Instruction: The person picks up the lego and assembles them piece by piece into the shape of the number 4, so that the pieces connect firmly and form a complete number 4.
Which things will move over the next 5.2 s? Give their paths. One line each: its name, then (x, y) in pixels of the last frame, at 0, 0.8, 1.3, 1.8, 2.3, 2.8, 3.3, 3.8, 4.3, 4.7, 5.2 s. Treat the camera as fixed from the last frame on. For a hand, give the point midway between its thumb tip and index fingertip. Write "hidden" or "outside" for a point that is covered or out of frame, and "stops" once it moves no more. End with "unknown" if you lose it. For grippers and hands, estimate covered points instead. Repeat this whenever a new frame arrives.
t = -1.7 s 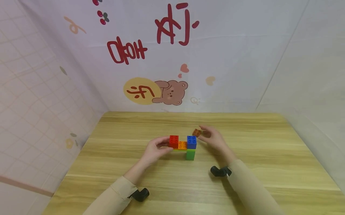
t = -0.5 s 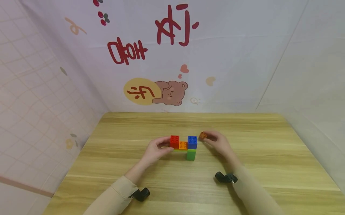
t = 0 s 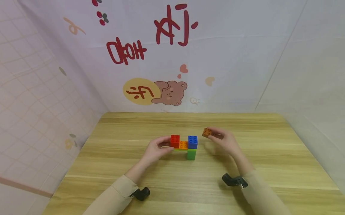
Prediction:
brown lego brick: (207, 133) (198, 133) (194, 136) (193, 137) (194, 137) (194, 137) (193, 138) (193, 138) (193, 138) (194, 139) (197, 139)
right hand: (209, 133) (201, 134) (196, 137) (195, 138) (195, 138) (195, 139) (194, 139) (194, 139) (194, 140) (195, 140) (198, 140)

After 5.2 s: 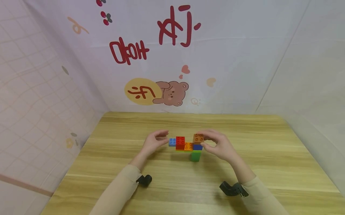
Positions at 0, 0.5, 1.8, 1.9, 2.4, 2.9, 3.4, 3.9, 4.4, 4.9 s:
light blue lego brick: (172, 142) (172, 142) (171, 143) (170, 144) (170, 141) (171, 131) (179, 135) (181, 137) stops
left hand: (168, 136) (170, 139) (171, 143) (170, 143) (169, 142) (171, 132) (179, 135) (181, 138) stops

